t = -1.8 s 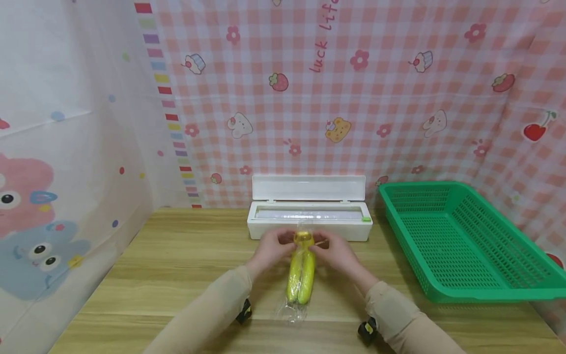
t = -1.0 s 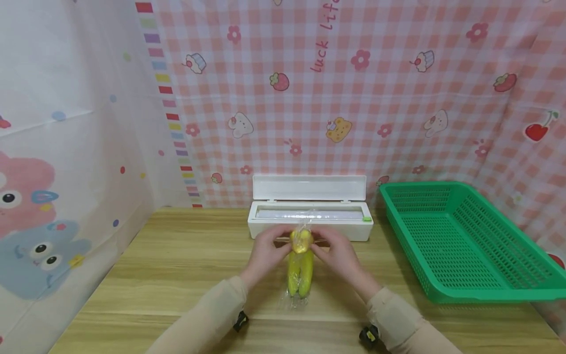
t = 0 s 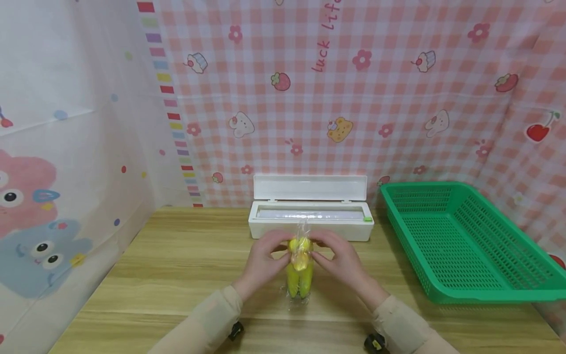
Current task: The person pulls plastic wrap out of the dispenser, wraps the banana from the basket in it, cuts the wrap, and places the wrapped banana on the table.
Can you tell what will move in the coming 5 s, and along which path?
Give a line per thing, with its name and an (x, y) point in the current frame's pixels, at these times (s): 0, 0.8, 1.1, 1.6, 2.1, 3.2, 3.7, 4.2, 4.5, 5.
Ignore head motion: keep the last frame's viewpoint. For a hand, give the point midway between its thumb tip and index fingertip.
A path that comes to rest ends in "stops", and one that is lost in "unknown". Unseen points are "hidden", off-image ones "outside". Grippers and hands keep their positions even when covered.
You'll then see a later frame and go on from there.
left hand: (294, 243) (294, 244) (293, 246) (292, 246) (292, 247) (293, 247) (292, 246) (287, 247) (295, 265) (303, 264)
right hand: (306, 241) (307, 219) (309, 223) (310, 234) (314, 233) (300, 245) stops

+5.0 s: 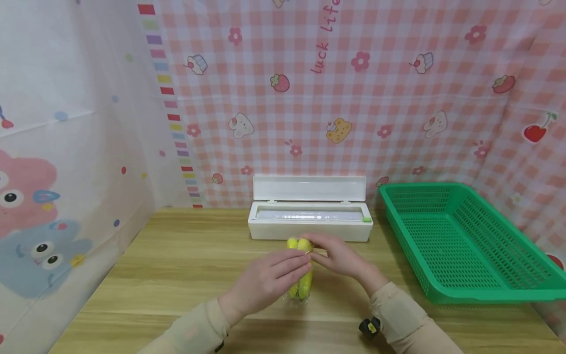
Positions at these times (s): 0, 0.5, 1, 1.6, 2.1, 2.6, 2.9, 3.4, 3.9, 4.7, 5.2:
plastic-wrapped yellow banana bunch: (302, 269) (303, 269) (302, 270) (300, 268) (298, 252) (300, 241) (301, 235) (302, 231) (301, 234) (304, 242) (305, 246)
left hand: (303, 264) (300, 257) (297, 255) (292, 252) (286, 234) (281, 226) (276, 226) (278, 236) (285, 234) (300, 242) (303, 242)
right hand: (299, 245) (299, 245) (300, 240) (302, 242) (303, 244) (301, 250) (308, 248) (315, 245) (316, 242) (312, 244) (309, 246)

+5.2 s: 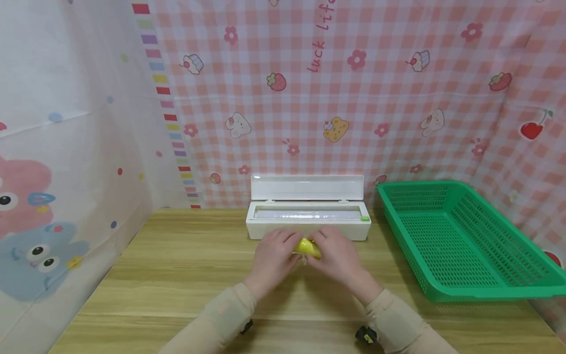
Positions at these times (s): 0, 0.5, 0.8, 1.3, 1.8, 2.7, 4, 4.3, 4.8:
plastic-wrapped yellow banana bunch: (303, 246) (302, 245) (298, 247) (295, 256) (298, 261) stops
right hand: (307, 246) (303, 244) (300, 242) (304, 244) (305, 246) (309, 240) (314, 226) (310, 246) (298, 253)

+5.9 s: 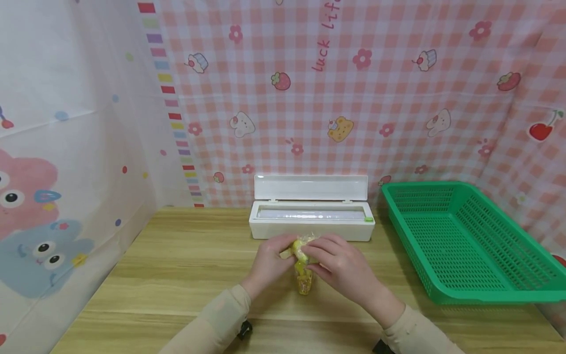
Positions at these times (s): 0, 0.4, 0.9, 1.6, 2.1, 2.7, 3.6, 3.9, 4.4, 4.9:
plastic-wrapped yellow banana bunch: (302, 265) (304, 266) (304, 265) (304, 265) (305, 264) (306, 266) (304, 264) (304, 260) (309, 249) (311, 245)
left hand: (299, 243) (300, 243) (300, 244) (300, 244) (300, 244) (305, 250) (298, 245) (296, 242) (293, 235) (291, 234)
right hand: (303, 254) (305, 254) (306, 252) (307, 250) (311, 247) (310, 248) (308, 247) (313, 244) (318, 241) (317, 248)

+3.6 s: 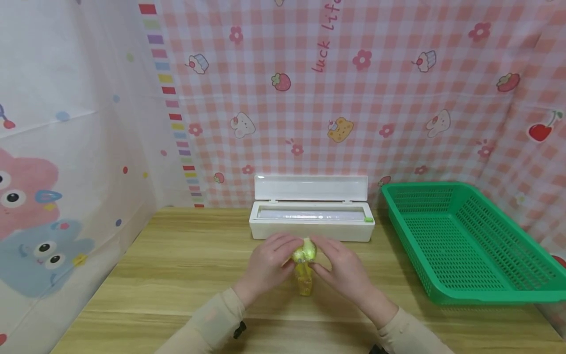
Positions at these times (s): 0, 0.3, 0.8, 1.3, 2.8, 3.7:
plastic-wrapped yellow banana bunch: (304, 265) (305, 260) (309, 249) (311, 245) (313, 243) (311, 260)
left hand: (298, 245) (296, 243) (293, 236) (291, 234) (287, 249) (287, 268)
right hand: (309, 248) (313, 244) (318, 242) (317, 249) (328, 244) (323, 258)

